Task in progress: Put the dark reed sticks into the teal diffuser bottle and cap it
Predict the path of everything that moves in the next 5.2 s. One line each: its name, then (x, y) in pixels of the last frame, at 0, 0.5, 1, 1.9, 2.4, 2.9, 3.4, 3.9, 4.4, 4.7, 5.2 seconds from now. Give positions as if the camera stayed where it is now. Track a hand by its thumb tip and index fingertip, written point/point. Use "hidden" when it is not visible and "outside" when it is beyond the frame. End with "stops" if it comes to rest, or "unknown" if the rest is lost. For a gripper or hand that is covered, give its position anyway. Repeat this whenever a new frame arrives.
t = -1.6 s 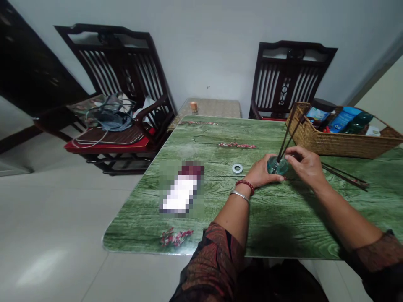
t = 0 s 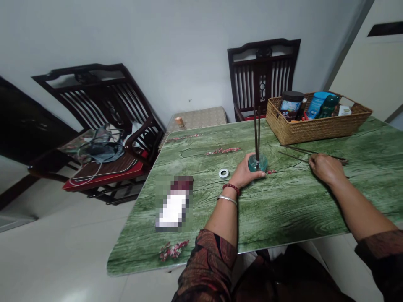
dark reed stick: hidden (320, 113) (278, 123) hidden hidden hidden hidden hidden hidden hidden hidden
dark reed stick: hidden hidden hidden hidden (304, 152) (304, 127) (275, 123) hidden hidden hidden hidden
dark reed stick: hidden hidden hidden hidden hidden hidden (311, 156) (311, 156) (311, 156) (304, 157) (308, 116)
right hand: (311, 160)/(312, 163) (307, 124)/(306, 125) (272, 131)/(273, 132) (285, 146)/(280, 144) (312, 153)/(309, 153) (301, 137)/(301, 136) (268, 134)/(271, 133) (266, 148)/(264, 144) (313, 159)/(311, 159) (310, 158)/(309, 158) (290, 131)/(292, 130)

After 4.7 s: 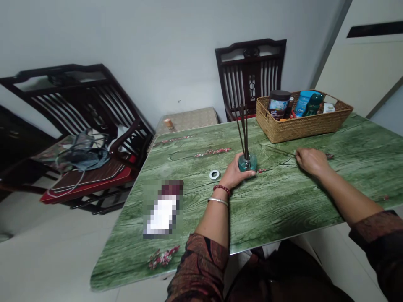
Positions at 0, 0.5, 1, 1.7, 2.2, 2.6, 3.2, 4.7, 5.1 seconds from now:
teal glass diffuser bottle: (247, 164) (248, 163) (248, 164) (248, 164) (250, 169) (250, 169) (250, 169) (247, 163) (236, 140)
dark reed stick: (293, 154) (291, 116) (256, 127) hidden hidden hidden hidden hidden hidden
bunch of dark reed sticks: hidden hidden hidden (245, 137) (245, 137) (245, 137) (245, 137) (244, 132) (232, 113)
left hand: (257, 174)/(247, 155) (255, 173)/(247, 155) (256, 173)/(247, 155) (256, 175)/(240, 149) (174, 186)/(177, 174) (155, 199)/(157, 201) (216, 184)/(213, 170) (253, 168)/(237, 149) (241, 142)/(231, 133)
right hand: (299, 155)/(299, 156) (277, 130)/(278, 129) (252, 143)/(254, 143) (253, 183)/(252, 180) (206, 212)/(200, 200) (171, 217)/(172, 209) (251, 193)/(250, 198) (261, 164)/(258, 151) (262, 161)/(258, 154)

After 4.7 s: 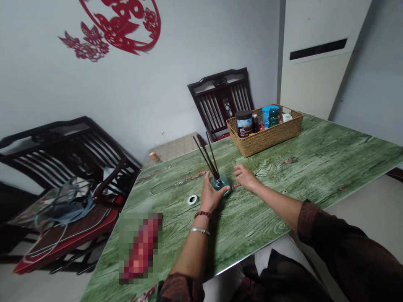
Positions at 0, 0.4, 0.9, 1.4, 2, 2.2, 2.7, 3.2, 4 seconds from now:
teal glass diffuser bottle: (220, 184) (211, 163) (210, 157) (210, 157) (210, 157) (210, 157) (214, 158) (221, 176) (219, 183)
bunch of dark reed sticks: (208, 157) (201, 140) (200, 135) (200, 135) (200, 135) (200, 135) (206, 134) (212, 154) (223, 130)
left hand: (228, 186)/(211, 171) (217, 163)/(207, 157) unknown
right hand: (238, 181)/(232, 169) (237, 178)/(233, 171) (237, 176)/(234, 171) (223, 158)/(220, 144) (229, 162)/(227, 151) (229, 161)/(226, 152) (229, 156)/(229, 154) (210, 169)/(213, 153) (218, 136)/(219, 142)

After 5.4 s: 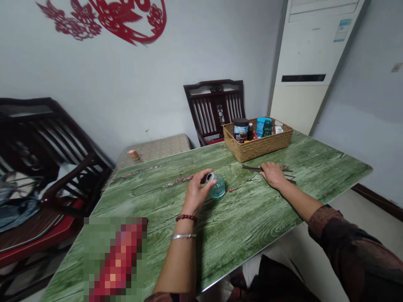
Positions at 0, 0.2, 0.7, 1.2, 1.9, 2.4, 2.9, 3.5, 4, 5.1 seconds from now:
teal glass diffuser bottle: (217, 188) (217, 188) (217, 188) (217, 185) (218, 186) (216, 185) (217, 185) (215, 185) (215, 184) (209, 181)
left hand: (214, 180)/(212, 172) (218, 181)/(216, 172) (218, 181)/(217, 172) (220, 183)/(212, 169) (223, 184)/(210, 167) (219, 182)/(210, 167) (218, 183)/(211, 169) (220, 183)/(212, 170) (212, 182)/(204, 174) (188, 194)/(187, 205)
right hand: (261, 173)/(262, 169) (262, 172)/(262, 169) (223, 193)/(221, 172) (214, 197)/(215, 178) (216, 196)/(215, 178) (214, 196)/(215, 177) (214, 196)/(215, 178) (213, 196)/(214, 177) (212, 194)/(213, 175) (250, 155)/(253, 174)

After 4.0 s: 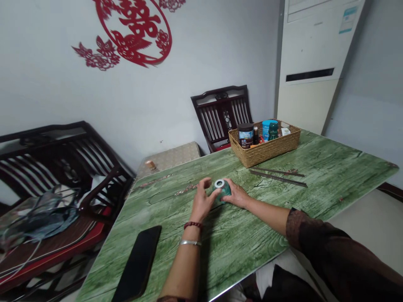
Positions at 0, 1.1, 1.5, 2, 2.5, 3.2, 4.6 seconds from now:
teal glass diffuser bottle: (222, 190) (216, 188) stops
silver ring cap: (219, 184) (213, 180) stops
left hand: (218, 189)/(211, 182) (196, 201)/(196, 212) (206, 206)/(203, 214) (212, 198)/(207, 210) (207, 199)/(202, 213) (218, 184)/(215, 172) (217, 182)/(210, 172)
right hand: (220, 200)/(220, 181) (253, 161)/(258, 180) (243, 178)/(252, 192) (230, 190)/(242, 199) (230, 193)/(241, 201) (212, 194)/(215, 178) (211, 197)/(214, 179)

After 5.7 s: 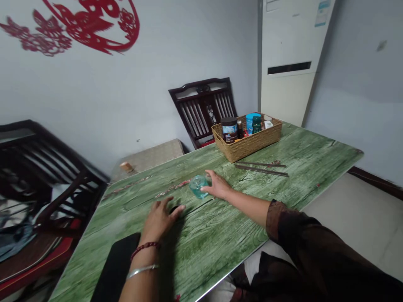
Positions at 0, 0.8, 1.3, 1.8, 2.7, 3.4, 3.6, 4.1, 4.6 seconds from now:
dark reed stick: hidden hidden (254, 175) (210, 145) (200, 162) stops
dark reed stick: hidden hidden hidden hidden hidden hidden hidden (259, 173) (242, 153)
left hand: (184, 204)/(175, 199) (210, 188)/(197, 178) (215, 191)/(202, 179) stops
right hand: (202, 190)/(203, 173) (256, 172)/(255, 171) (253, 174)/(252, 176) (205, 145)/(209, 142) (249, 160)/(247, 159) (261, 171)/(259, 168) (260, 174)/(259, 171) (260, 174)/(258, 173) (243, 155)/(242, 152)

